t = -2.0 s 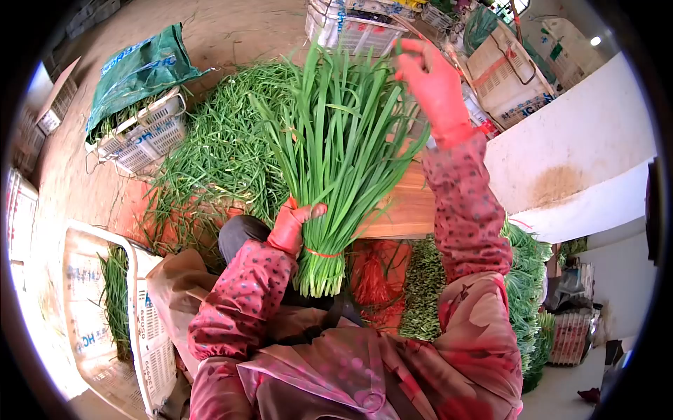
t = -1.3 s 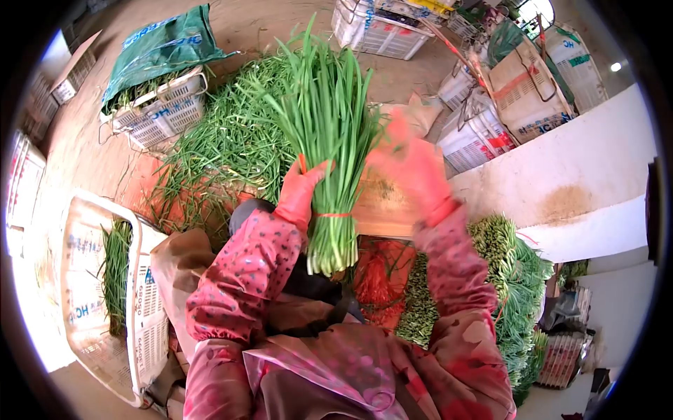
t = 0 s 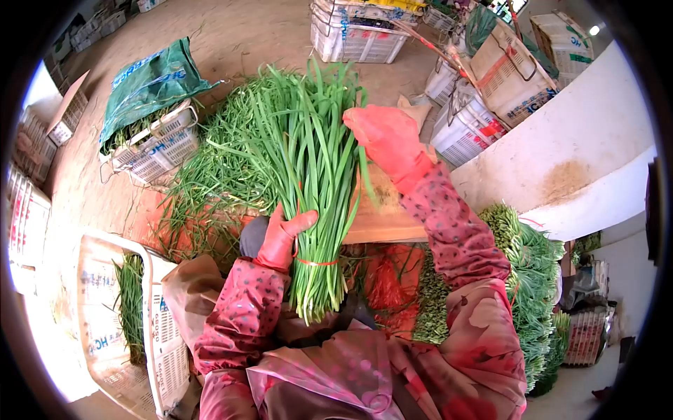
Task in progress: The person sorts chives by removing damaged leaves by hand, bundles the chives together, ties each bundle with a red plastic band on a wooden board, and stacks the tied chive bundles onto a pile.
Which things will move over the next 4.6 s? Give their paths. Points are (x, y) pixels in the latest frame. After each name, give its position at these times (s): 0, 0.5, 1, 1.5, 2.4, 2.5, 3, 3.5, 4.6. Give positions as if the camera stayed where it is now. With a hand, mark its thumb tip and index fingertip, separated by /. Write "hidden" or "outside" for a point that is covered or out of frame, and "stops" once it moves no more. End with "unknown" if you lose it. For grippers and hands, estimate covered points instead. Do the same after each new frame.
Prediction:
chive bundle tied with red band: (316, 194) (326, 195) (344, 195) (344, 198) (430, 219) (478, 237) (523, 320) (518, 303) hidden
left hand: (313, 216)/(302, 187) (325, 219)/(316, 193) (340, 227)/(333, 196) (340, 214)/(326, 187) (371, 196)/(361, 176) (356, 196)/(352, 187) (332, 218)/(332, 221) (337, 220)/(338, 224) (318, 228)/(325, 213)
right hand: (354, 126)/(347, 109) (386, 139)/(372, 127) (395, 117)/(395, 108) (332, 166)/(323, 150) (442, 228)/(424, 204) (499, 247)/(478, 220) (523, 321)/(516, 309) (506, 315)/(500, 320) (350, 273)/(351, 276)

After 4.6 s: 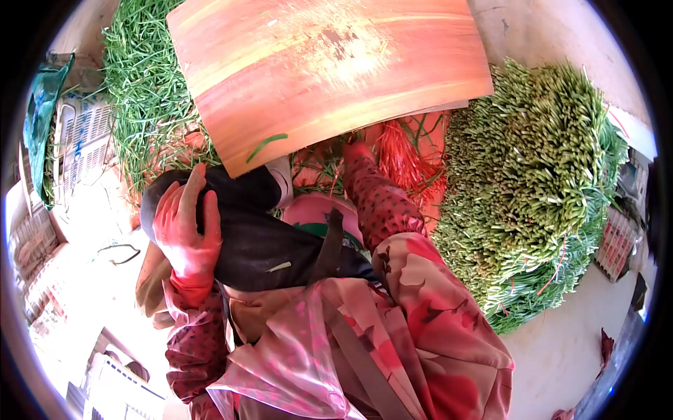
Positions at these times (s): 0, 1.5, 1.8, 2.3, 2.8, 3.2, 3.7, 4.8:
red plastic band: hidden (216, 86) (321, 69) (341, 52) (331, 48) (331, 48) (331, 48) hidden
white plastic crate with blue lettering: (148, 313) (148, 313) (148, 313) (148, 313) (148, 313) (148, 313) (148, 313) (153, 291)
left hand: (204, 191)/(199, 164) (151, 327)/(143, 315) (158, 294)/(152, 280) (188, 262)/(184, 243) (188, 266)/(185, 250) (193, 264)/(191, 250) (168, 291)/(160, 277) (146, 262)/(134, 270)
right hand: (347, 146)/(351, 148) outside (319, 27)/(330, 38) (349, 38)/(362, 37) (343, 2)/outside (429, 59)/(436, 62) (379, 117)/(392, 105) (118, 263)/(105, 250)

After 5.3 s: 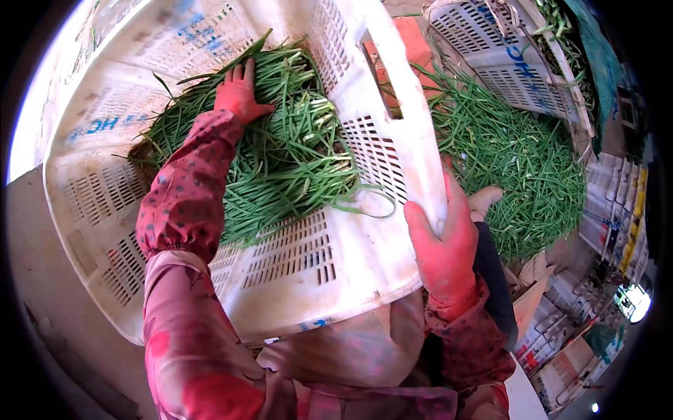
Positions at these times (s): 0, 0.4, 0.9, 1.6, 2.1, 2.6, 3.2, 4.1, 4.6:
white plastic crate with blue lettering: (247, 173) (252, 173) (249, 164) (218, 142) (191, 158) stops
untied bunch of chives: (240, 84) (239, 87) (239, 90) (207, 159) (350, 337) (364, 383) outside (413, 413) (513, 375)
left hand: (268, 106)/(250, 57) (264, 97)/(248, 56) (263, 83)/(251, 73) (191, 170)/(194, 124) (374, 359)/(401, 317) (370, 362)/(401, 324) outside outside/(428, 396) (450, 411)/(467, 382)
right hand: (410, 209)/(438, 166) (410, 210)/(438, 168) (409, 206)/(437, 166) (400, 226)/(475, 166) (446, 416)/(526, 241) (393, 414)/(432, 389) unknown

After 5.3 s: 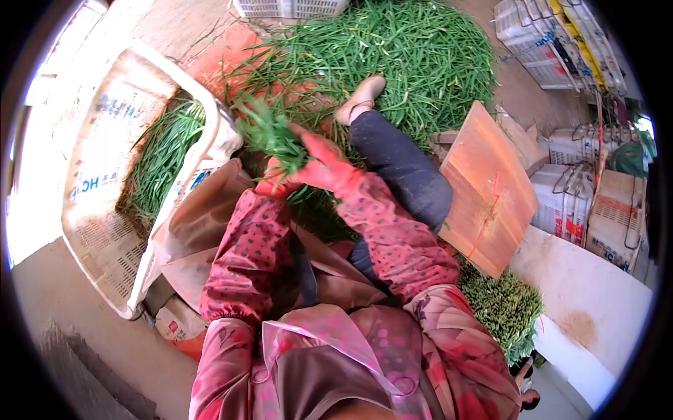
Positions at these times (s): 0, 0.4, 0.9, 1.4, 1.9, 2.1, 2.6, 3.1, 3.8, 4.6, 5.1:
untied bunch of chives: (279, 147) (310, 135) (297, 192) (275, 245) (248, 293) (246, 292) (254, 291) (267, 316) (255, 304) (254, 295) (251, 294)
left hand: (305, 154)/(313, 146) (295, 181)/(293, 174) (267, 191)/(288, 180) (285, 282)/(287, 289) (245, 365)/(249, 348) (247, 372)/(246, 345) (251, 367)/(253, 348) (233, 367)/(225, 355) (233, 365)/(235, 349) (244, 369)/(244, 346) (245, 368)/(246, 349)
right hand: (288, 160)/(289, 128) (306, 131)/(310, 117) (286, 230)/(284, 200) (288, 185)/(309, 138) (328, 142)/(337, 137) (334, 135)/(347, 120) (331, 177)/(334, 174) (254, 297)/(269, 311) (295, 268)/(300, 271) (263, 246)/(269, 234) (368, 89)/(370, 92)

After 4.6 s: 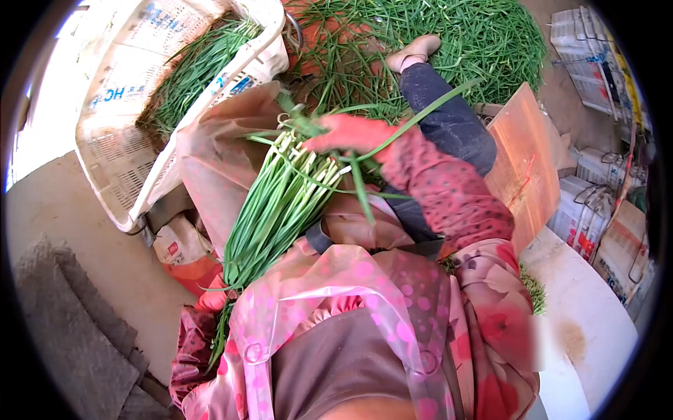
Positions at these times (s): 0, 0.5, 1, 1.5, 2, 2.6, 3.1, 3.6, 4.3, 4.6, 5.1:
untied bunch of chives: (273, 215) (271, 213) (261, 207) (256, 184) (245, 178) (247, 179) (252, 175) (259, 176) (242, 165) (246, 164) (235, 189)
left hand: (244, 297)/(250, 272) (245, 296)/(251, 275) (229, 285)/(232, 268) (228, 261)/(230, 254) (218, 258)/(221, 253) (222, 260)/(224, 252) (223, 256)/(225, 249) (220, 245)/(226, 243) (223, 251)/(227, 241) (224, 252)/(228, 240) (214, 265)/(216, 268)
right hand: (305, 151)/(309, 146) (441, 29)/(439, 35) (291, 121)/(302, 115) (373, 63)/(365, 56) (343, 38)/(333, 49) (336, 57)/(343, 53) (324, 38)/(313, 49) (355, 11)/(340, 28) (316, 76)/(307, 85) (355, 36)/(338, 59) (387, 40)/(379, 36)

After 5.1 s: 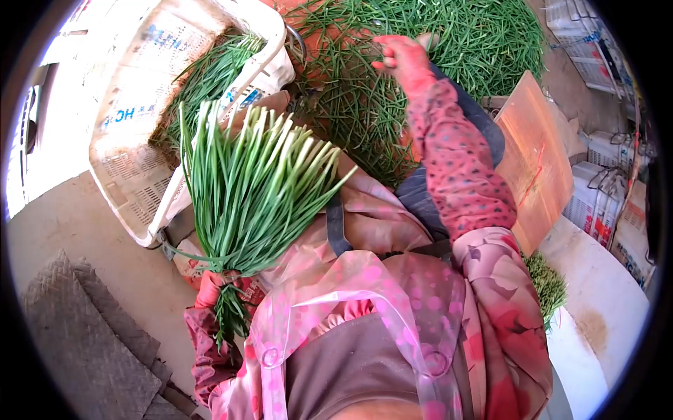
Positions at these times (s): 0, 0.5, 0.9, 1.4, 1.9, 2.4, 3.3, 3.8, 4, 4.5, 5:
untied bunch of chives: (252, 199) (243, 209) (244, 210) (244, 208) (244, 208) (244, 209) (269, 137) (317, 190) (315, 198) (327, 206) (335, 215)
left hand: (235, 275)/(237, 277) (232, 271)/(240, 282) (237, 266)/(238, 274) (240, 267)/(239, 269) (240, 266)/(240, 269) (238, 268)/(241, 273) (222, 186)/(240, 154) (246, 262)/(244, 220) (272, 286)/(255, 247) (296, 177)/(280, 122) (316, 213)/(327, 200)
right hand: (386, 43)/(378, 39) (330, 150)/(327, 151) (292, 157)/(281, 140) (339, 174)/(325, 153) (337, 192)/(322, 174) (399, 101)/(393, 85) (311, 217)/(298, 220) (360, 139)/(338, 140) (391, 145)/(366, 143) (375, 129)/(325, 126) (404, 144)/(369, 128)

